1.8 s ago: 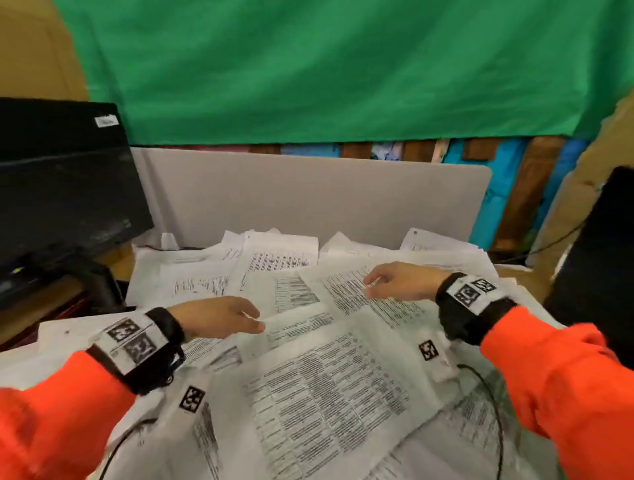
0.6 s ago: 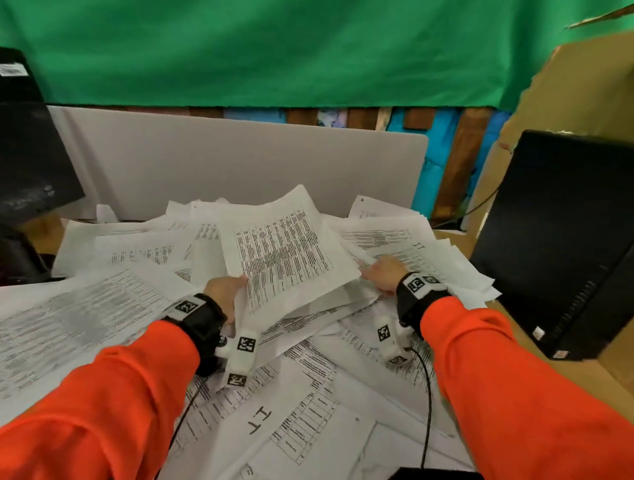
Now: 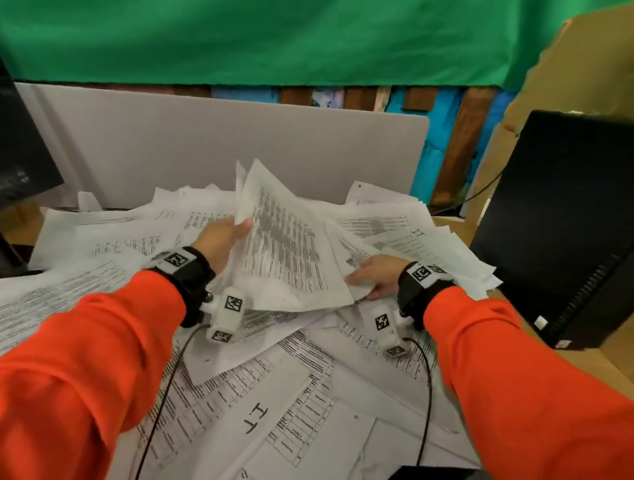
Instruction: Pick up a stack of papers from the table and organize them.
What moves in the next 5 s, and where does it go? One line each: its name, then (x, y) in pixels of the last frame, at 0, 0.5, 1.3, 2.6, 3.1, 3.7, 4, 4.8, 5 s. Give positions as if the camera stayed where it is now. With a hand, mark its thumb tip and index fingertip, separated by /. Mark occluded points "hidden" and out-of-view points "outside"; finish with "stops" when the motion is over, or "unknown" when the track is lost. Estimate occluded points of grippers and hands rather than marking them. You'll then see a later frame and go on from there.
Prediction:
stack of printed papers: (287, 247) (299, 289) (319, 165) (245, 208) (268, 245) (257, 267) (215, 261) (340, 225) (362, 228)
printed table sheet: hidden hidden hidden hidden hidden hidden hidden (233, 246) (220, 204)
left hand: (251, 219)/(251, 221) (249, 273)/(252, 270) (276, 165)/(268, 144) (196, 210)/(202, 229) (125, 341)/(148, 297) (233, 221)/(229, 231) (151, 258)/(142, 260) (227, 272)/(233, 265) (173, 237)/(172, 237)
right hand: (346, 282)/(351, 282) (366, 215)/(359, 217) (360, 132)/(365, 125) (272, 247)/(272, 237) (278, 271)/(293, 277) (274, 283)/(271, 278) (261, 257)/(273, 265) (337, 270)/(335, 269) (344, 273)/(345, 267)

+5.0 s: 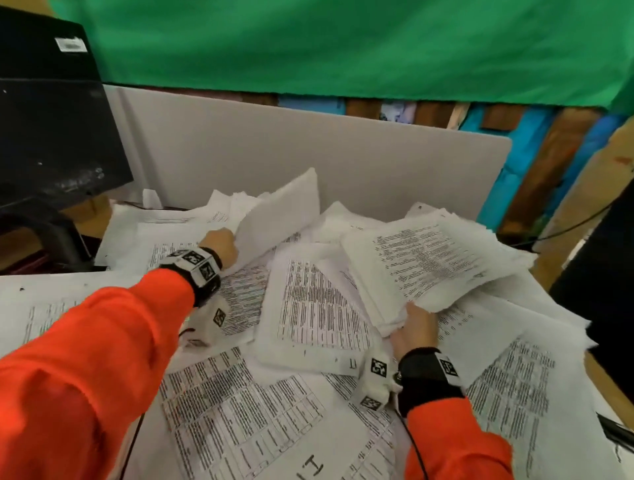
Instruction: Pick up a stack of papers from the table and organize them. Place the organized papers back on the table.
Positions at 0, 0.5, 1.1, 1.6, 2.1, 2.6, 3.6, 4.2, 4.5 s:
stack of printed papers: (426, 259) (338, 260) (327, 251) (386, 246) (383, 233) (346, 294) (344, 310) (336, 290) (338, 288)
printed table sheet: (277, 218) (338, 260) (327, 251) (386, 246) (383, 233) (346, 294) hidden hidden hidden
printed sheet with small IT mark: (317, 309) (317, 309) (317, 309) (317, 309) (317, 309) (317, 309) (339, 272) (336, 290) (338, 288)
printed sheet headed IT: hidden (199, 299) (199, 299) (199, 299) (199, 299) (199, 299) (199, 299) (243, 300) (225, 308)
left hand: (228, 248)/(226, 247) (378, 285)/(358, 292) (293, 233)/(281, 229) (348, 161)/(349, 152) (344, 277)/(333, 268) (278, 300)/(274, 300) (290, 275)/(284, 279) (241, 267)/(230, 250) (214, 277)/(207, 264)
right hand: (401, 307)/(400, 298) (372, 286)/(357, 291) (372, 306)/(368, 285) (464, 180)/(451, 168) (387, 285)/(389, 269) (374, 311)/(381, 304) (373, 312)/(369, 308) (355, 313)/(376, 309) (359, 309)/(378, 308)

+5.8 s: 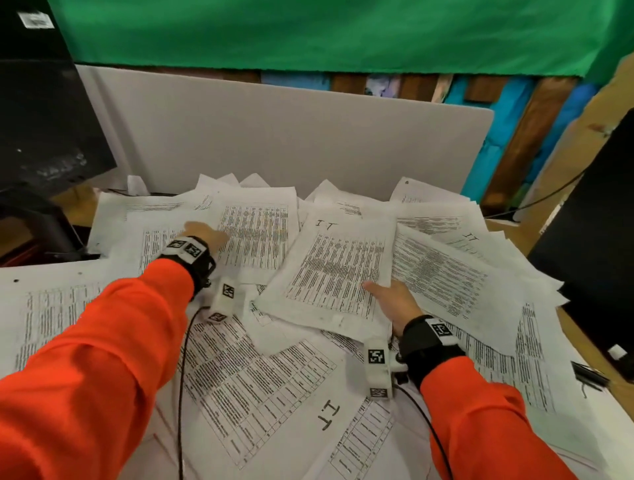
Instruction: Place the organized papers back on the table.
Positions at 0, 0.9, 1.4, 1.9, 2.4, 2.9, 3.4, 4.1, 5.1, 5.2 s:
stack of printed papers: (335, 269) (335, 267) (310, 260) (307, 264) (310, 298) (301, 256) (343, 134) (338, 210) (326, 282) (330, 284)
printed sheet with large IT mark: (258, 391) (258, 391) (258, 391) (258, 391) (258, 391) (258, 391) (258, 391) (258, 391) (248, 365) (197, 320)
printed table sheet: (253, 233) (335, 267) (310, 260) (308, 264) hidden hidden hidden hidden hidden hidden
small bunch of printed sheets: (157, 242) (157, 242) (167, 266) (145, 257) (204, 192) (276, 264) (343, 141) hidden hidden hidden
left hand: (226, 237)/(192, 228) (292, 269)/(281, 256) (198, 228)/(179, 229) (148, 253)/(149, 248) (221, 207)/(218, 201) (245, 270)/(251, 254) (281, 161)/(273, 143) (311, 216)/(302, 208) (170, 314)/(151, 288) (148, 254)/(121, 219)
right hand: (365, 280)/(366, 278) (396, 257)/(374, 264) (333, 276)/(340, 262) (323, 282)/(332, 267) (334, 284)/(333, 269) (329, 282)/(333, 271) (374, 182)/(381, 166) (353, 245)/(359, 224) (357, 293)/(372, 289) (358, 278)/(384, 260)

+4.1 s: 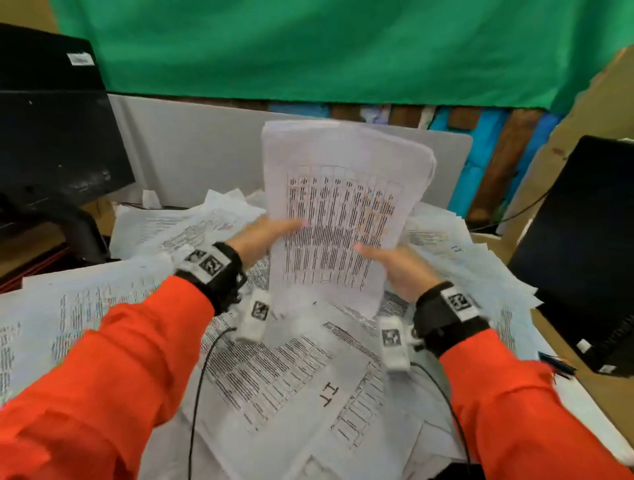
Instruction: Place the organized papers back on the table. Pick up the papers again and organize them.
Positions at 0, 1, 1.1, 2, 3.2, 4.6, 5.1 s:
stack of printed papers: (337, 218) (325, 286) (328, 287) (300, 236) (336, 232) (294, 257) (312, 272)
printed sheet with large IT mark: (272, 376) (258, 356) (218, 309) (303, 234) (336, 230) hidden hidden
printed table sheet: hidden hidden hidden hidden hidden (186, 236) (227, 230)
left hand: (314, 221)/(306, 217) (189, 307)/(172, 286) (175, 252)/(154, 222) (259, 253)/(257, 236) (303, 259)/(296, 258) (179, 257)/(169, 264) (189, 244)/(200, 242)
right hand: (349, 246)/(355, 231) (353, 295)/(367, 293) (354, 281)/(377, 266) (319, 260)/(319, 256) (350, 271)/(354, 269) (325, 275)/(324, 274) (349, 299)/(360, 295)

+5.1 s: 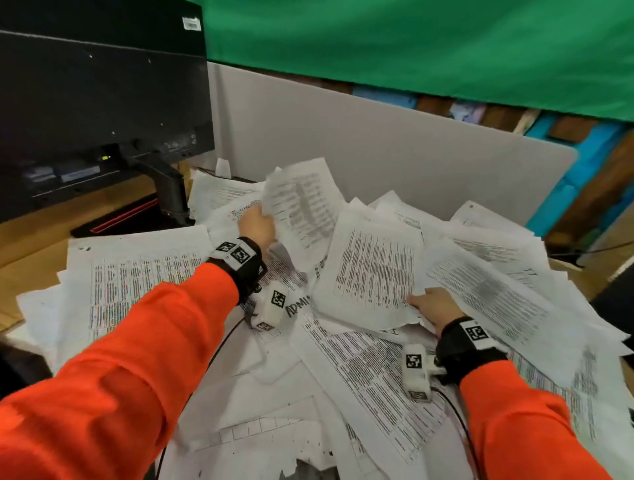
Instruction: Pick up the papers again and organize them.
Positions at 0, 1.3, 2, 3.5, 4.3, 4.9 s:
stack of printed papers: (374, 267) (330, 244) (319, 282) (415, 152) (402, 204) (382, 281)
printed table sheet: (302, 210) (329, 244) hidden hidden hidden hidden
bunch of hole-punched printed sheets: (134, 282) (177, 269) (300, 169) (413, 152) (400, 204) (381, 281)
left hand: (265, 217)/(273, 217) (139, 226)/(138, 208) (250, 129)/(245, 142) (345, 135)/(336, 124) (365, 206)/(358, 202) (351, 275)/(331, 274)
right hand: (411, 303)/(421, 301) (327, 283)/(336, 282) (327, 292)/(325, 286) (439, 202)/(442, 187) (421, 234)/(423, 227) (404, 306)/(405, 303)

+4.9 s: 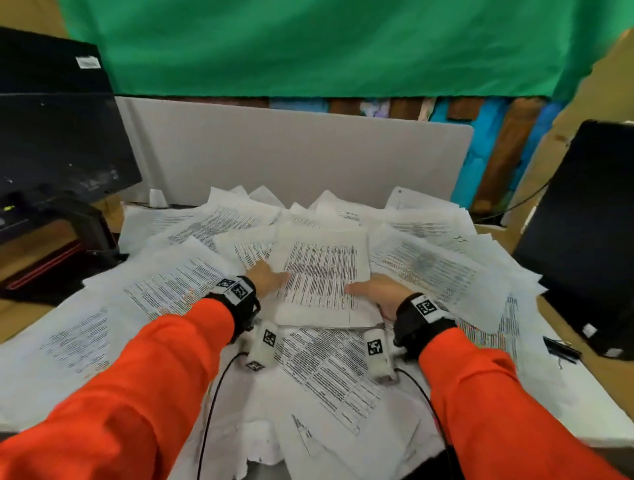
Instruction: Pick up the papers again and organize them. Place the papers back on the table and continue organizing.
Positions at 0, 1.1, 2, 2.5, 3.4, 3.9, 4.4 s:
stack of printed papers: (322, 275) (300, 284) (312, 268) (311, 266) (314, 260) (307, 279) (307, 247)
printed table sheet: (431, 269) (326, 251) (312, 266) (311, 264) hidden hidden hidden
printed table sheet: (500, 332) (500, 332) (500, 332) (385, 193) (306, 254) hidden hidden
printed sheet headed I.T: hidden hidden hidden hidden (414, 276) (342, 228) (307, 243)
left hand: (290, 275)/(273, 279) (260, 245)/(277, 262) (279, 282)/(283, 278) (275, 274)/(278, 267) (270, 276)/(273, 264) (265, 254)/(267, 260) (280, 255)/(277, 246)
right hand: (345, 294)/(348, 291) (335, 285)/(337, 286) (428, 371)/(425, 301) (389, 233)/(383, 227) (431, 246)/(441, 244) (374, 225)/(378, 227) (335, 257)/(342, 262)

